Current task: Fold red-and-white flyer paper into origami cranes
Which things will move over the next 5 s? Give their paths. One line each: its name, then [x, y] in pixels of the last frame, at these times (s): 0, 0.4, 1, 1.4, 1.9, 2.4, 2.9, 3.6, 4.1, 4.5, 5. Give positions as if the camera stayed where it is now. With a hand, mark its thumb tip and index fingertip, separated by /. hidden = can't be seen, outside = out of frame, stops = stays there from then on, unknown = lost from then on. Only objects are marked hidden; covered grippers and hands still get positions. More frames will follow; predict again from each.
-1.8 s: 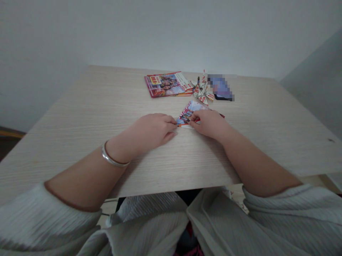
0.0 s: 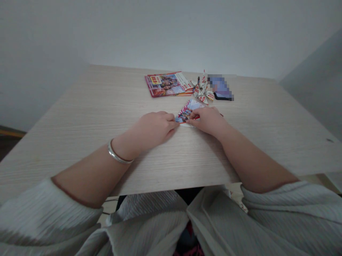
partly folded red-and-white flyer sheet: [191, 112] [191, 111] [191, 111] [191, 111] [190, 110] [192, 112] [191, 111] [190, 108] [189, 108] [182, 104] [183, 106]
right hand: [188, 120]/[190, 121] [188, 120]/[190, 121] [188, 120]/[190, 122] [187, 120]/[190, 122] [188, 117]/[189, 119] [201, 118]/[199, 118] [198, 117]/[193, 119] [191, 121]/[185, 121] [192, 124]/[184, 127] [188, 120]/[178, 123] [203, 121]/[196, 123]

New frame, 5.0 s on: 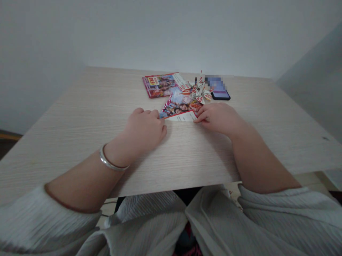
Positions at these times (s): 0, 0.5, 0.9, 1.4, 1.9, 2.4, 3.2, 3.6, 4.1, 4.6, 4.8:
partly folded red-and-white flyer sheet: [181, 107] [181, 109] [179, 106] [178, 112] [181, 114] [180, 113] [185, 113] [183, 116] [179, 114] stops
left hand: [165, 126]/[157, 130] [163, 121]/[156, 123] [164, 120]/[159, 120] [174, 120]/[170, 124] [169, 121]/[167, 125] [168, 120]/[168, 124] [160, 121]/[159, 121] [156, 112]/[159, 113] [168, 124]/[172, 120] [175, 135]/[182, 130] [176, 135]/[184, 128]
right hand: [201, 121]/[194, 123] [202, 116]/[196, 119] [187, 118]/[184, 120] [182, 120]/[179, 121] [198, 116]/[195, 116] [189, 118]/[186, 116] [197, 119]/[194, 120] [198, 117]/[195, 120] [196, 115]/[190, 116] [190, 116]/[187, 111] [195, 112]/[188, 111]

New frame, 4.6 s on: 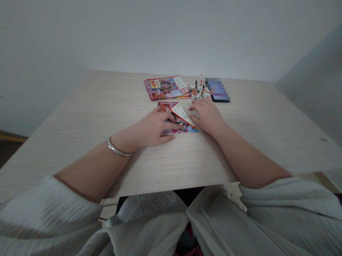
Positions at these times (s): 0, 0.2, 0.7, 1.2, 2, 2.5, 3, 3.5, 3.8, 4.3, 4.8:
partly folded red-and-white flyer sheet: [178, 119] [177, 117] [173, 119] [173, 121] [169, 119] [167, 119] [167, 118] [167, 114] stops
left hand: [173, 135]/[181, 131] [174, 135]/[182, 129] [176, 138]/[181, 129] [172, 133]/[174, 128] [161, 116]/[159, 115] [159, 116]/[157, 116] [159, 115]/[157, 117] [172, 127]/[169, 126] [174, 130]/[168, 127] [175, 131]/[172, 125] [176, 132]/[173, 124]
right hand: [189, 117]/[186, 112] [193, 113]/[186, 112] [186, 121]/[178, 119] [185, 125]/[178, 119] [184, 124]/[177, 121] [183, 122]/[174, 122] [184, 123]/[177, 124] [183, 122]/[180, 123] [186, 121]/[184, 123] [188, 121]/[186, 123] [192, 121]/[191, 123]

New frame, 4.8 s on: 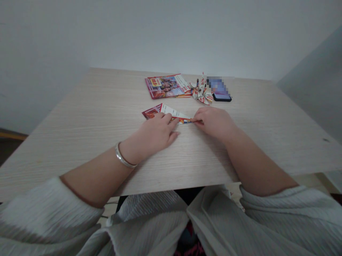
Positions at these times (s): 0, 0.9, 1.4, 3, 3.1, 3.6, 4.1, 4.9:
partly folded red-and-white flyer sheet: [168, 114] [168, 113] [168, 113] [171, 114] [172, 114] [169, 112] [178, 120] [179, 113]
right hand: [195, 121]/[193, 123] [200, 121]/[197, 124] [193, 123]/[186, 123] [191, 124]/[187, 126] [190, 123]/[186, 126] [184, 123]/[183, 124] [184, 121]/[181, 122] [197, 116]/[195, 116]

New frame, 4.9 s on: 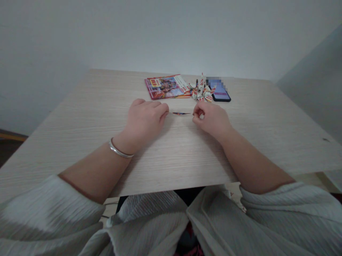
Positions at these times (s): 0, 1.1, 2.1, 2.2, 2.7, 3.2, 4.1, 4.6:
partly folded red-and-white flyer sheet: [177, 113] [178, 116] [175, 120] stops
left hand: [164, 112]/[163, 116] [164, 115]/[165, 118] [168, 121]/[171, 115] [169, 123]/[173, 118] [171, 126]/[169, 117] [170, 120]/[168, 113] [165, 115]/[165, 111] [165, 118]/[173, 114]
right hand: [196, 116]/[194, 115] [195, 118]/[194, 121] [199, 117]/[194, 118] [199, 114]/[194, 116] [179, 127]/[179, 112] [183, 126]/[176, 116] [193, 117]/[182, 112] [190, 119]/[177, 115]

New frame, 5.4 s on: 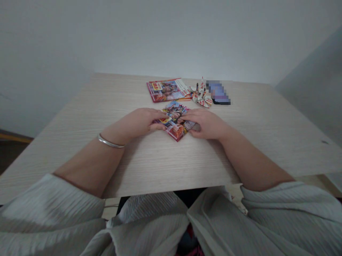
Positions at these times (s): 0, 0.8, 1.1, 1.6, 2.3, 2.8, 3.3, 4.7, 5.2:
partly folded red-and-white flyer sheet: [175, 121] [175, 112] [175, 110] [173, 110] [173, 112] [176, 111] [175, 114] [172, 114] [170, 115]
left hand: [166, 127]/[168, 118] [163, 116]/[160, 116] [161, 113]/[166, 95] [162, 116]/[164, 103] [158, 113]/[157, 103] [160, 114]/[162, 106] [165, 123]/[171, 121] [163, 117]/[161, 118] [160, 116]/[158, 118]
right hand: [189, 131]/[178, 121] [189, 117]/[184, 116] [186, 116]/[185, 98] [187, 116]/[183, 103] [191, 116]/[185, 115] [194, 115]/[186, 114] [186, 123]/[184, 124] [184, 127]/[180, 126] [179, 126]/[171, 125]

